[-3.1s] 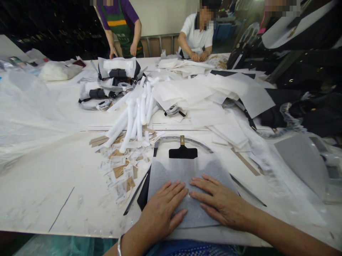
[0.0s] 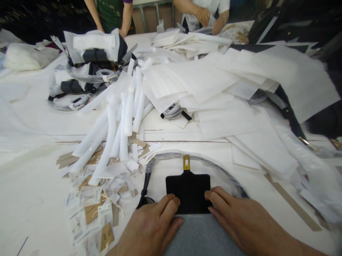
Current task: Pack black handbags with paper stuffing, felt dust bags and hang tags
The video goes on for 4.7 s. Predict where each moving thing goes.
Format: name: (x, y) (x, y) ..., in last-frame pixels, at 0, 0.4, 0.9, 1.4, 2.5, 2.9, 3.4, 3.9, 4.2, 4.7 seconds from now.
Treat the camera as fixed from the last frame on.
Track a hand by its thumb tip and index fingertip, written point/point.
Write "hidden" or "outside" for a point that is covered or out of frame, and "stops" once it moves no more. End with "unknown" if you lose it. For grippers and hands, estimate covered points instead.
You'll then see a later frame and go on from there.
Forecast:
black handbag: (191, 233) (190, 231) (192, 241) (194, 238) outside (191, 252) outside stops
translucent grey wrapping sheet: (195, 238) (200, 242) outside outside outside stops
white rectangular foam pad: hidden hidden hidden hidden hidden hidden (267, 154) (275, 176) (262, 178) outside
left hand: (181, 219)/(180, 205) (186, 233)/(189, 219) outside outside outside outside unknown
right hand: (215, 206)/(204, 197) (223, 229)/(204, 218) outside/(205, 240) (193, 187)/(187, 168) outside outside (258, 156)/(258, 146) (302, 181)/(289, 162) (264, 195)/(263, 166) outside

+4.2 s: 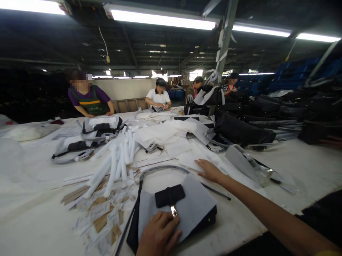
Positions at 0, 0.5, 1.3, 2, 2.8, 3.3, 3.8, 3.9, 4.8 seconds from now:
translucent grey wrapping sheet: (179, 212) (179, 212) (179, 212) (179, 212) (179, 212) (172, 211) (179, 217) (177, 214) (177, 211)
white rectangular foam pad: (197, 166) (170, 211) (178, 214) (177, 212) (177, 212) (176, 209) (182, 210) (179, 209) (179, 204)
white foam tube: (127, 151) (127, 151) (127, 151) (127, 151) (130, 156) (181, 195) (198, 243) (200, 244) (207, 253)
left hand: (178, 230)/(180, 219) (178, 233)/(180, 217) (181, 243)/(184, 226) (181, 224)/(181, 213) (182, 230)/(182, 213) (174, 237)/(181, 211) (168, 242)/(181, 215) (168, 247)/(179, 215) (162, 235)/(173, 208)
right hand: (199, 172)/(196, 161) (188, 213)/(172, 208) (187, 228)/(174, 215) (121, 177)/(121, 171) (122, 152)/(120, 152) (203, 206)/(191, 193) (222, 244)/(209, 239) (220, 242)/(208, 240) (220, 249)/(210, 249)

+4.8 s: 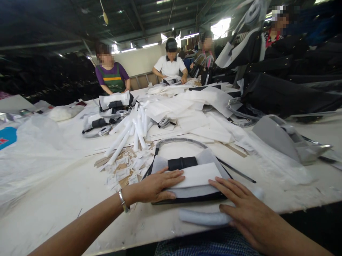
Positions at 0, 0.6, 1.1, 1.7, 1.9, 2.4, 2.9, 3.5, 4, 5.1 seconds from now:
translucent grey wrapping sheet: (190, 181) (186, 182) (186, 182) (186, 182) (186, 182) (185, 181) (190, 180) (187, 180) (186, 182) (183, 182)
white rectangular foam pad: (192, 176) (189, 176) (189, 176) (189, 176) (189, 176) (188, 175) (192, 174) (189, 173) (188, 176) (185, 176)
white foam tube: (220, 218) (221, 222) (216, 224) (222, 216) (219, 219) (200, 199) hidden hidden hidden hidden
left hand: (175, 200)/(186, 178) (179, 199)/(187, 180) (177, 193)/(196, 185) (174, 193)/(196, 185) (174, 190)/(195, 183) (186, 196)/(196, 182) (194, 207)/(197, 183) (190, 200)/(197, 182) (180, 195)/(198, 184) (193, 193)/(204, 183)
right hand: (236, 219)/(225, 217) (237, 222)/(227, 220) (235, 224)/(221, 220) (237, 216)/(224, 211) (236, 222)/(220, 214) (201, 200)/(195, 198) (206, 208)/(198, 202) (197, 204)/(189, 201) (216, 193)/(203, 184) (226, 195)/(221, 190)

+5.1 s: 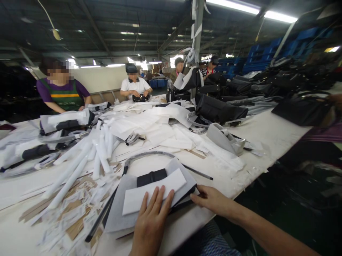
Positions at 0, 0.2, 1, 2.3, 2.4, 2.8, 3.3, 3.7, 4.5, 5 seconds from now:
black handbag: (153, 195) (152, 195) (144, 192) (144, 190) (148, 190) (156, 195) (156, 203) stops
translucent grey wrapping sheet: (152, 199) (151, 200) (138, 194) (141, 192) (144, 192) (155, 200) (155, 208) stops
white rectangular foam pad: (154, 191) (152, 192) (143, 188) (144, 185) (147, 186) (157, 194) (157, 203) stops
translucent paper strip: hidden hidden hidden hidden hidden (174, 169) (165, 170) (156, 176) (177, 207) (163, 174)
left hand: (164, 207)/(172, 193) (163, 209)/(170, 192) (149, 201)/(155, 184) (147, 201)/(157, 182) (151, 200)/(162, 184) (168, 210)/(174, 196) (169, 217)/(175, 205) (169, 218)/(174, 205) (168, 222)/(173, 205) (169, 218)/(174, 205)
right hand: (190, 197)/(188, 194) (191, 189)/(184, 188) (218, 160)/(214, 158) unknown

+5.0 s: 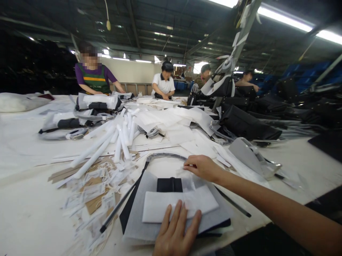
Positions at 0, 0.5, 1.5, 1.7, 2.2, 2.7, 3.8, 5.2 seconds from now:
translucent paper strip: (185, 176) (185, 164) (185, 161) (185, 163) (201, 196) outside (200, 208) outside
left hand: (192, 227)/(200, 213) (194, 220)/(200, 210) (193, 219)/(202, 209) (192, 221)/(201, 210) (192, 228)/(200, 212) (193, 230)/(203, 212) (198, 232)/(205, 218) (191, 218)/(202, 207)
right hand: (184, 168)/(184, 170) (184, 152)/(183, 154) (179, 149)/(181, 150) (183, 152)/(182, 154) (205, 201)/(203, 204) (220, 225)/(207, 216) (188, 188)/(190, 186) outside

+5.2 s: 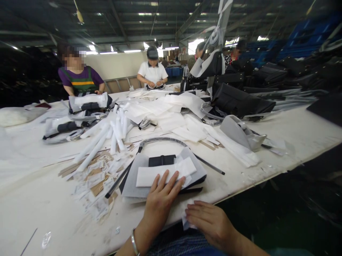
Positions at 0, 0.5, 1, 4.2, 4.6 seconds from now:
translucent paper strip: (186, 217) (190, 225) (185, 178) (187, 173) (187, 173)
left hand: (175, 189)/(184, 179) (176, 191)/(185, 182) (178, 192)/(181, 188) unknown
right hand: (198, 223)/(187, 221) (203, 233)/(192, 230) (185, 172)/(182, 175) (271, 161)/(260, 159) (199, 183)/(202, 185)

